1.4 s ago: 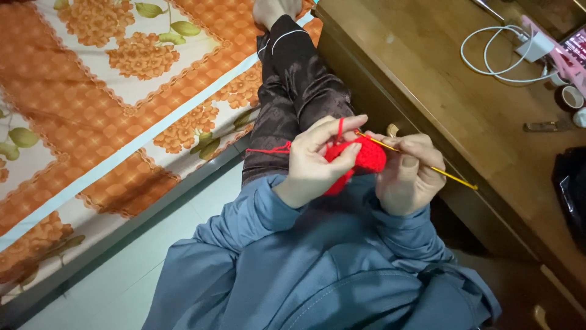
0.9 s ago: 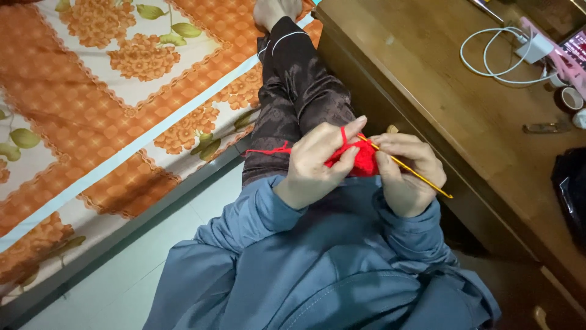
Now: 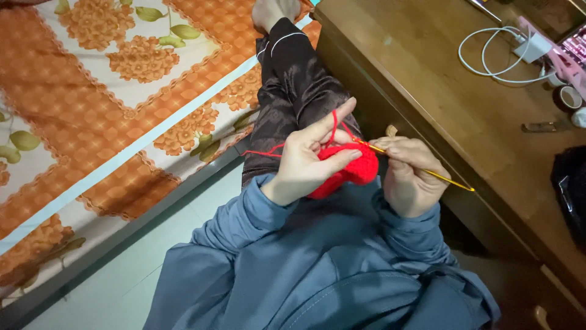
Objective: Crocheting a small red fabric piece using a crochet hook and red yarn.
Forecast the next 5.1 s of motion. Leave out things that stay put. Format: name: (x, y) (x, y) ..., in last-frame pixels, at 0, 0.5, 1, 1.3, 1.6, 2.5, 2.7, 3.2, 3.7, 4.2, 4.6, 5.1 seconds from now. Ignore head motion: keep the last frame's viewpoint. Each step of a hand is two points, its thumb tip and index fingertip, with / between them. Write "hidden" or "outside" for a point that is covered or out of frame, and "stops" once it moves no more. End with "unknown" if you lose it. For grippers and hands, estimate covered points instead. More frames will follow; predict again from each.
gold crochet hook: (414, 165) (437, 166) (414, 151) (360, 173) (346, 183) (404, 131) (404, 127) (411, 139) (410, 137) (418, 146) (421, 151) (411, 173)
red crochet piece with yarn: (346, 169) (337, 174) (333, 179) (308, 178) (309, 190) (338, 158) (338, 159) (338, 162) (338, 162) (339, 160) (339, 159) (344, 156)
left hand: (360, 153)/(352, 103) (354, 160)/(365, 116) (349, 163)/(361, 125) (314, 168)/(325, 149) (309, 170)/(316, 150) (349, 145)/(345, 95) (346, 142)/(346, 96) (344, 143)/(343, 97) (340, 142)/(342, 99) (341, 144)/(342, 99) (342, 144)/(342, 97) (347, 144)/(343, 100)
right hand: (389, 157)/(389, 152) (427, 165)/(405, 161) (415, 148)/(403, 151) (349, 172)/(339, 174) (319, 179)/(327, 177) (383, 128)/(392, 127) (384, 126)/(392, 122) (383, 138)/(391, 137) (387, 136)/(392, 133) (387, 140)/(393, 139) (380, 141)/(388, 143) (366, 149)/(371, 153)

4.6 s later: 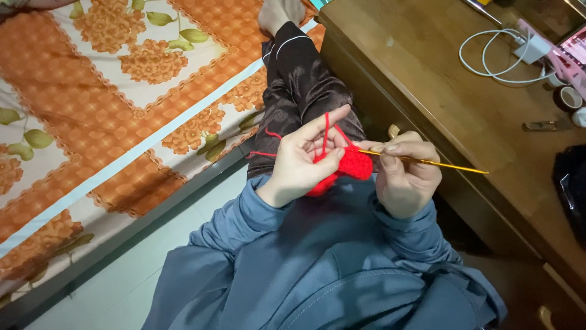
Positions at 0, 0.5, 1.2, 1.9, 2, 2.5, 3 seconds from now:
gold crochet hook: (421, 161) (412, 183) (399, 191) (407, 148) (404, 151) (398, 137) (416, 155)
left hand: (345, 153)/(345, 109) (350, 154)/(346, 111) (346, 151)/(348, 114) (355, 149)/(355, 118) (359, 150)/(358, 119) (360, 153)/(365, 152) (358, 151)/(358, 109)
right hand: (382, 152)/(389, 153) (369, 159)/(374, 163) (367, 176)/(367, 175) (393, 146)/(391, 138) (389, 149)/(388, 141) (390, 133)/(388, 120) (387, 148)/(388, 143)

